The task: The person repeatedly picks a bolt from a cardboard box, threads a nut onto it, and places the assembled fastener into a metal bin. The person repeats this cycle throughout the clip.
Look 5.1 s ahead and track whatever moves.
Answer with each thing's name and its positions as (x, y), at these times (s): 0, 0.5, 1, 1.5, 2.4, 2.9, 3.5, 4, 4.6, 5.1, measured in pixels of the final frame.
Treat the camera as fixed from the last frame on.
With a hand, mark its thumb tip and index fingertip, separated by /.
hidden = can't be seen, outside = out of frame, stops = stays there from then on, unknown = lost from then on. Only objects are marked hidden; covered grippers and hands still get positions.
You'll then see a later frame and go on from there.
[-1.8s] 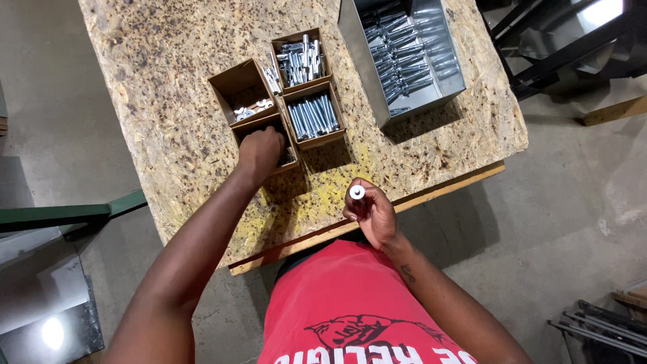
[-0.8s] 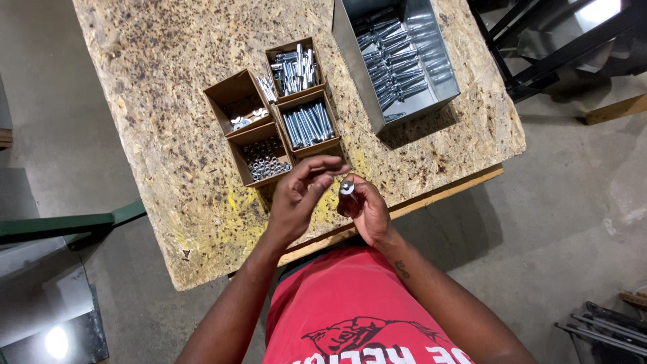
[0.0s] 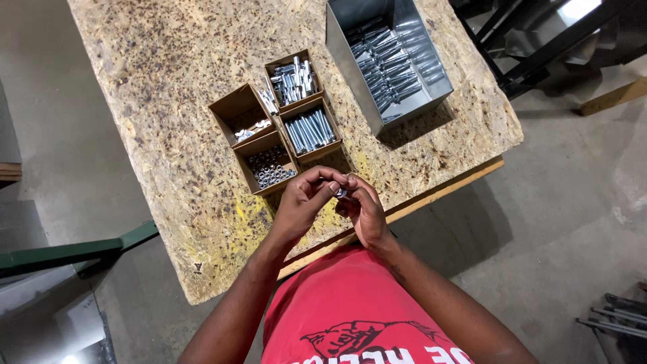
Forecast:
steel anchor bolt with sleeve and washer: (343, 195) (345, 200) (349, 207) (350, 206) (400, 178) (401, 159) (405, 98) (405, 109) hidden hidden
small steel hex nut: (340, 191) (343, 196) (346, 205) (348, 205) (378, 172) (391, 156) (401, 104) hidden hidden hidden
left hand: (340, 182)/(347, 177) (340, 189)/(342, 183) (341, 207)/(343, 185) (345, 212)/(346, 184) (398, 171)/(403, 165) (394, 150)/(396, 145) (375, 158)/(373, 142) (362, 162)/(363, 150) (282, 159)/(283, 149) (306, 146)/(305, 137)
right hand: (350, 193)/(345, 187) (351, 197)/(345, 195) (348, 204)/(343, 204) (355, 207)/(349, 206) (394, 177)/(391, 180) (397, 161)/(394, 167) (412, 102)/(401, 102) (411, 97)/(409, 101) (382, 103)/(378, 97) (353, 169)/(344, 165)

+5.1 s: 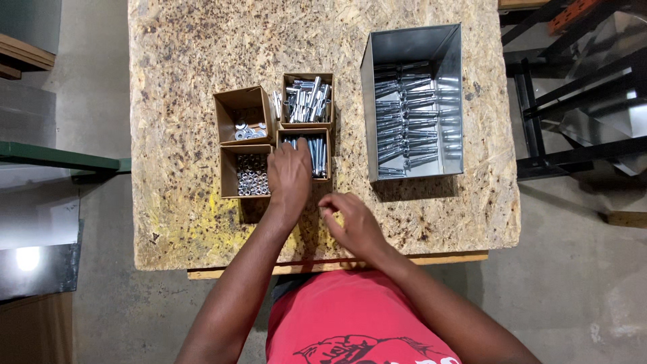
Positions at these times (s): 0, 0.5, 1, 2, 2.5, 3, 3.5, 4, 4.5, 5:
long threaded steel bolt: hidden hidden (347, 166) (336, 158) (330, 170) (320, 177) (307, 196) (307, 204) (301, 208) (293, 208)
slotted steel anchor sleeve: hidden hidden hidden (304, 137) (275, 136) (293, 170) (305, 195) (305, 202) (299, 205) (292, 207)
left hand: (297, 166)/(299, 157) (303, 160)/(305, 145) (322, 134)/(320, 126) (287, 131)/(289, 118) (263, 142)/(265, 110) (295, 172)/(302, 168) (284, 174)/(298, 168) (252, 116)/(253, 121) (257, 118)/(255, 116) (259, 135)/(265, 118)
right hand: (328, 213)/(322, 204) (319, 197)/(317, 190) (342, 172)/(330, 168) (338, 164)/(333, 148) (329, 172)/(322, 155) (317, 175)/(310, 164) (305, 198)/(302, 189) (308, 208)/(309, 200) (302, 210)/(304, 202) (295, 210)/(297, 204)

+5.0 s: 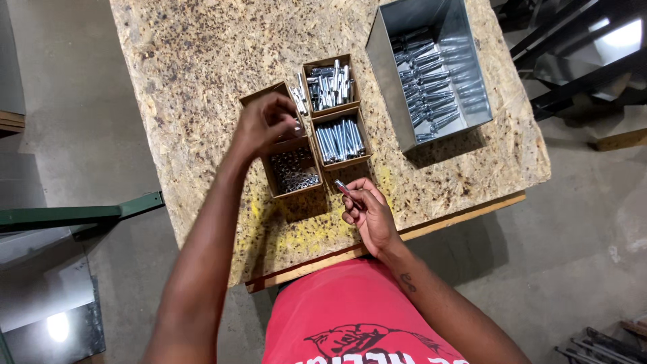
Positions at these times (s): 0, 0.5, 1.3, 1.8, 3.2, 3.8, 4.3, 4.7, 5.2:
long threaded steel bolt: (347, 192) (344, 199) (367, 208) (368, 204) (429, 192) (451, 176) (448, 173) (444, 172) (442, 169)
slotted steel anchor sleeve: (346, 191) (345, 200) (367, 212) (369, 208) hidden hidden hidden (447, 177) (445, 174)
flat steel washer: (296, 123) (339, 194) (365, 202) (366, 197) (424, 188) (447, 175) (444, 171) (442, 168) (441, 165)
small steel hex nut: hidden hidden hidden (359, 179) (440, 186) (467, 170) (473, 161) (441, 169) (440, 164)
left hand: (295, 131)/(298, 113) (332, 182)/(334, 176) (294, 169)/(294, 172) (354, 184)/(354, 173) (444, 190)/(435, 181) (466, 171)/(466, 161) (479, 163)/(467, 151) (473, 150)/(472, 143) (466, 149)/(467, 143)
right hand: (350, 193)/(349, 188) (350, 193)/(348, 191) (372, 202)/(367, 197) (375, 202)/(370, 196) (435, 191)/(431, 189) (454, 176)/(444, 171) (456, 173)/(449, 163) (454, 169)/(446, 161) (450, 166)/(444, 161)

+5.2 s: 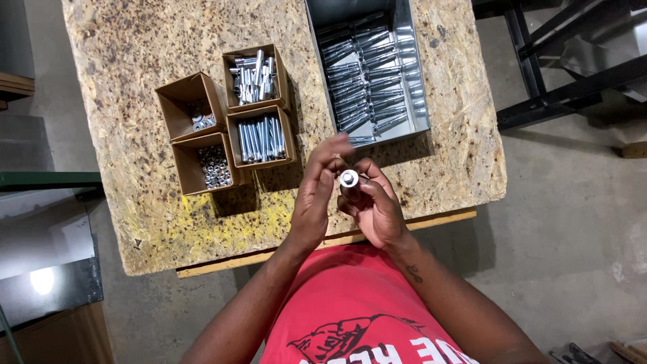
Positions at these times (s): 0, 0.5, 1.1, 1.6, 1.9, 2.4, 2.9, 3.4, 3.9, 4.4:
long threaded steel bolt: (350, 183) (353, 178) (349, 179) (349, 179) (346, 183) (384, 124) (391, 139) (389, 130) (388, 127) (385, 120)
slotted steel anchor sleeve: (352, 189) hidden hidden hidden hidden (386, 123) hidden hidden hidden hidden
flat steel washer: (349, 179) (351, 175) (346, 175) (344, 177) (356, 156) (375, 125) (385, 141) hidden hidden hidden
small steel hex nut: (348, 178) (349, 173) (342, 174) (339, 171) (354, 151) (372, 126) hidden hidden hidden hidden
left hand: (339, 173)/(352, 164) (343, 172)/(347, 155) (339, 169)/(347, 160) (343, 172)/(339, 164) (336, 177)/(341, 173) (313, 163)/(316, 156) (304, 169)/(310, 166) (290, 177)/(297, 175) (266, 193)/(277, 192) (259, 198)/(272, 198)
right hand: (357, 181)/(355, 174) (359, 178)/(356, 173) (356, 179)/(351, 172) (353, 178)/(344, 174) (349, 185)/(330, 191) (382, 130)/(382, 124) (391, 142)/(393, 139) (388, 141)/(394, 137) (393, 135)/(395, 131) (391, 127)/(394, 124)

